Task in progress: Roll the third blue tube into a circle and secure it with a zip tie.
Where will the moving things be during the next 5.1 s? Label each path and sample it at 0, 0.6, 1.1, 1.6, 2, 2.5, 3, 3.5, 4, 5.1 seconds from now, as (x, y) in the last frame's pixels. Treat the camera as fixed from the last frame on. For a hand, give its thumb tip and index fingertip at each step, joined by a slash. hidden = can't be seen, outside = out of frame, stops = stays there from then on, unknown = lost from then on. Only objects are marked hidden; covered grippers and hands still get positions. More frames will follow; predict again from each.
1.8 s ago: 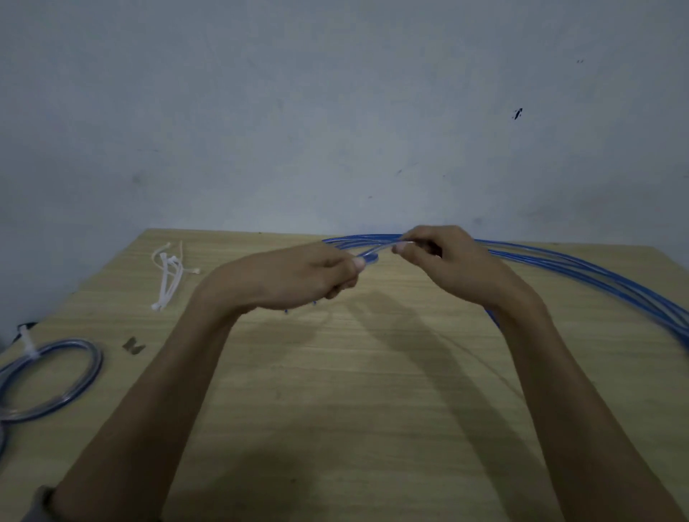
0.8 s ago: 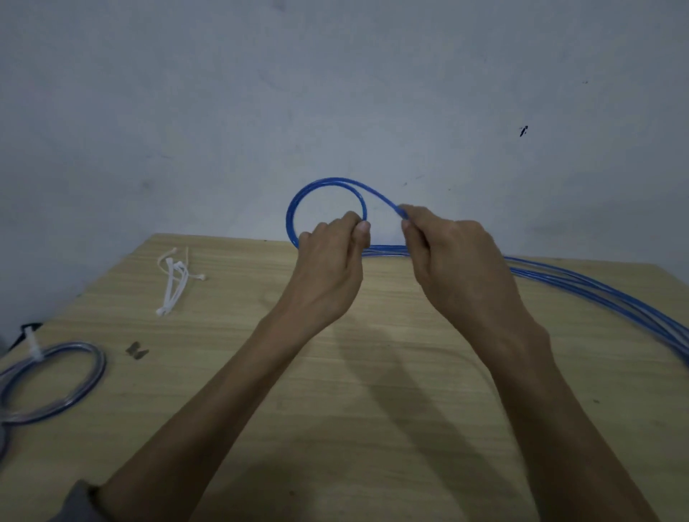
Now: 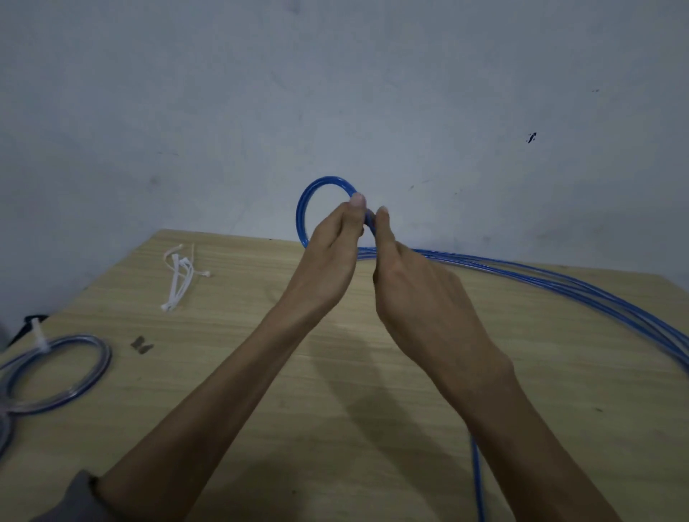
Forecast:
blue tube: (328, 205) (310, 204) (300, 156) (322, 205) (386, 259) (333, 211) (315, 196) (333, 222) (351, 244) (353, 289)
left hand: (362, 197)/(385, 225) (281, 154)/(274, 174) (259, 127)/(248, 147) (292, 139)/(263, 189) (385, 257)/(330, 284) (376, 230)/(346, 270) (348, 179)/(365, 216) (306, 174)/(323, 197) (329, 207)/(303, 214) (366, 218)/(338, 269)
right hand: (388, 262)/(384, 195) (334, 296)/(316, 320) (372, 248)/(366, 238) (388, 266)/(398, 292) (414, 245)/(417, 251) (412, 238)/(392, 203) (374, 242)/(358, 224) (353, 245)/(358, 256) (352, 254)/(352, 259) (377, 236)/(366, 263)

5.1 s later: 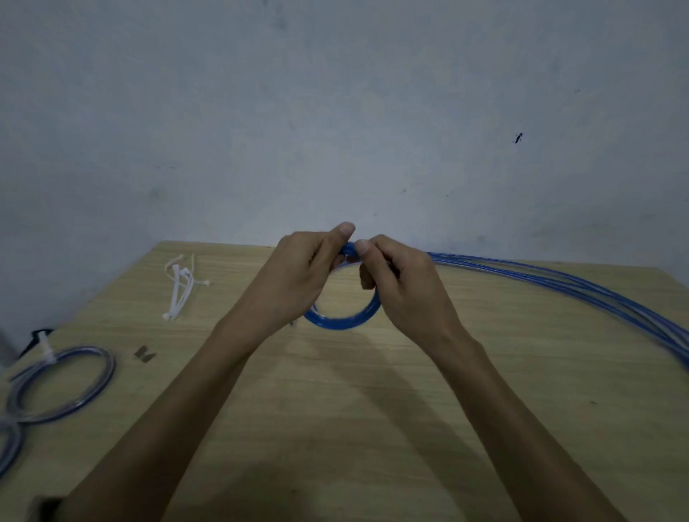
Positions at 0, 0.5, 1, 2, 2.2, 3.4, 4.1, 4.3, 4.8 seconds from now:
blue tube: (342, 293) (266, 322) (194, 321) (157, 355) (149, 359) (145, 329) (272, 302) (293, 319) (295, 328)
white zip tie: (182, 288) (182, 288) (182, 288) (182, 288) (182, 288) (186, 264) (281, 285) (295, 294) (301, 309)
left hand: (352, 224)/(327, 274) (247, 261)/(254, 304) (161, 272)/(190, 305) (141, 309)/(142, 331) (144, 311)/(138, 335) (119, 288)/(129, 313) (253, 260)/(262, 283) (278, 274)/(287, 300) (278, 295)/(284, 307)
right hand: (363, 241)/(355, 267) (282, 290)/(295, 284) (202, 290)/(227, 296) (143, 323)/(167, 315) (139, 325)/(155, 332) (191, 271)/(190, 273) (275, 289)/(279, 293) (290, 295)/(290, 296) (296, 307)/(291, 308)

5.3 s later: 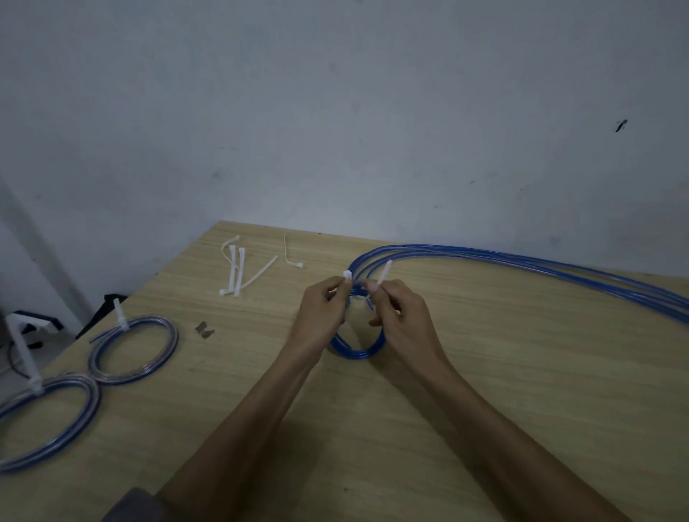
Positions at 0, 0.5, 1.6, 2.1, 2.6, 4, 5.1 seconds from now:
blue tube: (357, 325) (360, 325) (371, 317) (375, 339) (403, 357) (405, 364) (338, 331)
white zip tie: (379, 280) (367, 278) (373, 276) (390, 299) (413, 297) (412, 285) (327, 265)
left hand: (349, 271)/(359, 296) (352, 269)/(362, 293) (369, 282)/(379, 281) (383, 290)/(395, 310) (408, 304)/(400, 336) (408, 309)/(415, 328) (328, 279)/(333, 295)
right hand: (371, 284)/(359, 285) (379, 277)/(363, 297) (372, 271)/(364, 276) (384, 271)/(379, 280) (419, 257)/(410, 270) (413, 256)/(407, 279) (341, 288)/(338, 296)

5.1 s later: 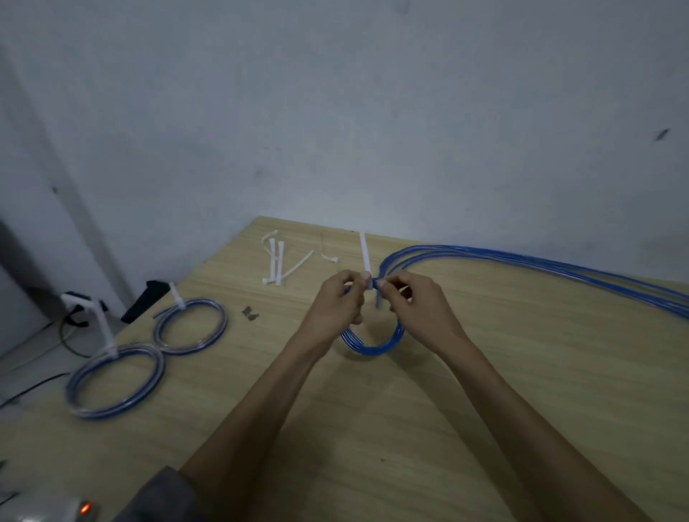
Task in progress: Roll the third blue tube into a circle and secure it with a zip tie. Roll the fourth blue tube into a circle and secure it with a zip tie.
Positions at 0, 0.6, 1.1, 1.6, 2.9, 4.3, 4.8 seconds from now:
blue tube: (372, 321) (244, 356) (228, 357) stops
white zip tie: (366, 258) (256, 311) stops
blue tube: (484, 255) (484, 255) (484, 255) (484, 255) (450, 260) (457, 226) (427, 243)
left hand: (367, 271)/(370, 287) (242, 317)/(249, 314) (301, 309)/(301, 300) (374, 306)/(387, 301) (421, 213)/(426, 193) (426, 195)/(438, 197) (449, 249)/(450, 248)
right hand: (379, 280)/(375, 287) (259, 332)/(264, 346) (326, 320)/(329, 329) (432, 331)/(433, 337) (466, 299)/(461, 303) (494, 275)/(484, 267) (459, 293)/(460, 303)

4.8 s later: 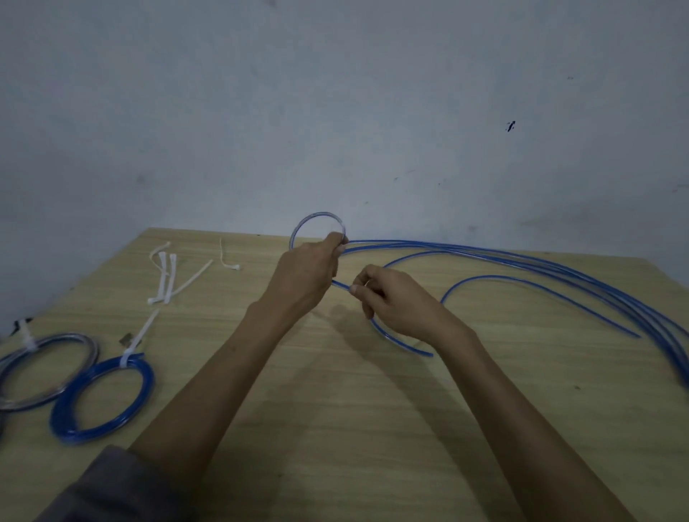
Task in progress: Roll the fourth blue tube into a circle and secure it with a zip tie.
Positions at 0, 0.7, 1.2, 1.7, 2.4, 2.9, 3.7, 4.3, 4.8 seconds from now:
blue tube: (321, 239) (364, 272) (354, 278) (351, 269) (334, 242) (323, 205) (302, 203) (274, 196) (310, 235)
left hand: (340, 243)/(343, 242) (346, 269)/(339, 288) (364, 240)/(339, 272) (342, 236)/(331, 252) (319, 203)/(298, 228) (295, 177)/(301, 192) (316, 201)/(326, 225) (261, 166)/(276, 185) (329, 232)/(321, 251)
right hand: (352, 286)/(355, 296) (365, 274)/(374, 270) (369, 249)/(378, 267) (385, 240)/(377, 239) (397, 237)/(390, 222) (359, 249)/(344, 247) (340, 280)/(324, 299) (347, 272)/(331, 296) (362, 283)/(364, 286)

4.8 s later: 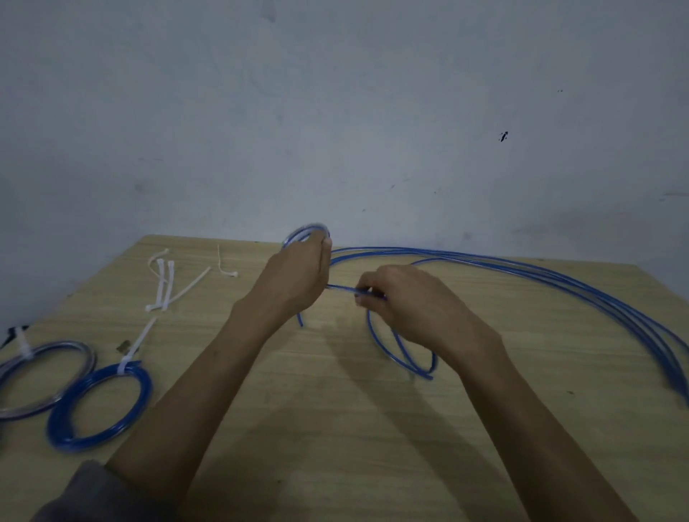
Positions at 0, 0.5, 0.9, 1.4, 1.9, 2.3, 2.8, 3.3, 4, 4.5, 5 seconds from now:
blue tube: (308, 242) (349, 298) (361, 306) (360, 262) (340, 220) (354, 218) (384, 271) (353, 233) (285, 201) (369, 258) (388, 287)
left hand: (327, 240)/(319, 259) (365, 266)/(344, 282) (376, 270)/(363, 293) (348, 219)/(328, 239) (316, 192)/(302, 213) (325, 191)/(311, 218) (372, 231)/(353, 257) (325, 184)/(311, 219) (256, 171)/(259, 183) (367, 225)/(379, 262) (381, 227)/(371, 274)
right hand: (359, 290)/(361, 293) (378, 247)/(403, 256) (374, 273)/(405, 303) (384, 247)/(379, 250) (367, 252)/(361, 254) (388, 231)/(381, 248) (454, 192)/(444, 209) (439, 218)/(420, 231) (314, 301)/(293, 279) (376, 226)/(372, 222) (392, 219)/(442, 152)

